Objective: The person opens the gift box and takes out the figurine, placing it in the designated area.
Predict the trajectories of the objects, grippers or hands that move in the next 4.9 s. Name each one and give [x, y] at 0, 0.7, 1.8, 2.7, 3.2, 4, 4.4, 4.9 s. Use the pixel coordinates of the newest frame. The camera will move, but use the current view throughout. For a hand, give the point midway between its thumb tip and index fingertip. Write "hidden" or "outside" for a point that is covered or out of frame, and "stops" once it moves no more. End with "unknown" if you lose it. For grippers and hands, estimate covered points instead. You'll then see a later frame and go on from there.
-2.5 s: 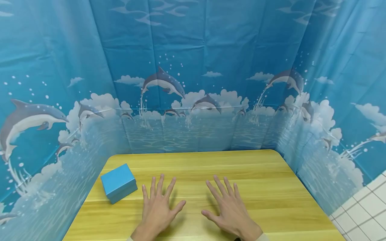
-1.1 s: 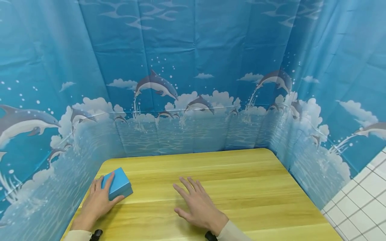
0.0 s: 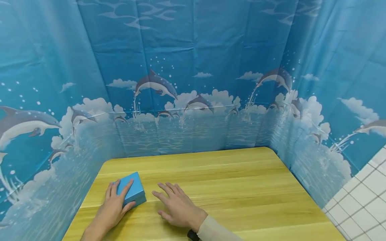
blue gift box lid: [130, 187] [148, 193] [173, 200] [186, 202] [192, 203] [196, 201] stops
blue gift box base: [132, 194] [150, 201] [174, 207] [187, 210] [193, 210] [196, 209] stops
left hand: [141, 190] [161, 198] [181, 201] [191, 203] [196, 204] [197, 201] stops
right hand: [161, 201] [160, 201] [187, 207] [203, 210] [208, 206] [210, 202] stops

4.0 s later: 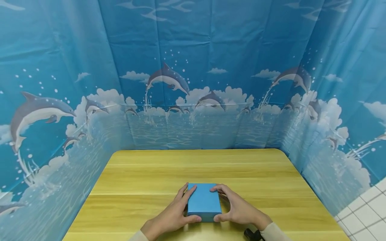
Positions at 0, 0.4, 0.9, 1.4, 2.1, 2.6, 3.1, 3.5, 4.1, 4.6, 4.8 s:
blue gift box lid: [204, 199] [204, 199] [204, 198] [204, 197] [202, 191] [199, 189] [191, 183] [185, 181] [174, 182] [167, 180] [165, 180]
left hand: [204, 199] [203, 199] [204, 198] [203, 196] [203, 191] [199, 189] [190, 180] [181, 176] [170, 174] [162, 175] [159, 176]
right hand: [217, 201] [217, 201] [218, 200] [217, 198] [216, 193] [212, 182] [207, 177] [202, 176] [194, 175] [187, 178] [185, 180]

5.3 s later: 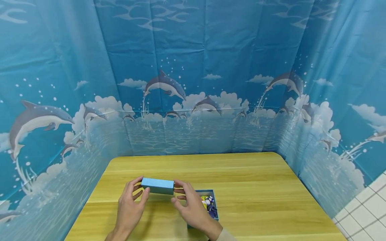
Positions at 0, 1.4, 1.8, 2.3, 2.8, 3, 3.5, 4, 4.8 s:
blue gift box lid: [158, 186] [157, 195] stops
left hand: [152, 183] [150, 200] [150, 205] [152, 206] [152, 204] [154, 202] [171, 200] [196, 201] [203, 201]
right hand: [177, 188] [170, 206] [168, 212] [168, 214] [168, 212] [168, 208] [179, 197] [199, 197] [201, 203]

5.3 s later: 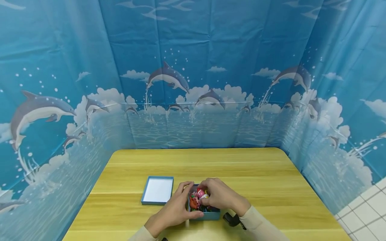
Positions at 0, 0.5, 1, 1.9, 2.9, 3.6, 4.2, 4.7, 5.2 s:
red and white figurine: [203, 194] [204, 191] [208, 190] [207, 189] [219, 178] [223, 179] [224, 182] stops
right hand: [204, 197] [205, 191] [207, 191] [209, 188] [223, 176] [228, 177] [228, 180] stops

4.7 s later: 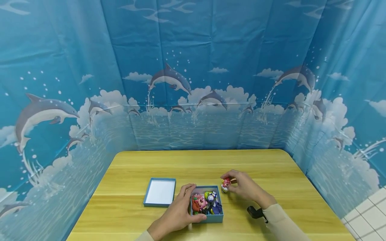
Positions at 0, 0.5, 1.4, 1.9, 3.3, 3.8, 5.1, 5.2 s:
purple and yellow figurine: [216, 209] [216, 209] [216, 209] [216, 209] [216, 206] [216, 205] [214, 203] [214, 201]
right hand: [229, 183] [230, 183] [227, 183] [220, 204] [219, 205] [219, 204] stops

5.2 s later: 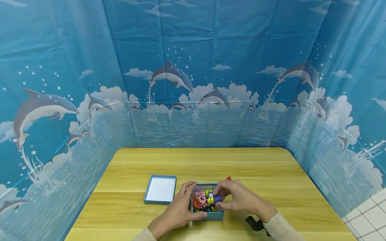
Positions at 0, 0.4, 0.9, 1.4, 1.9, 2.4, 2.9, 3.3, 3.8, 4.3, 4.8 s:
purple and yellow figurine: [215, 199] [215, 196] [216, 193] [216, 194] [218, 195] [220, 194] [226, 190] [233, 186] [240, 183] stops
right hand: [220, 201] [217, 196] [219, 194] [218, 195] [219, 197] [220, 196] [226, 192] [234, 187] [242, 183] stops

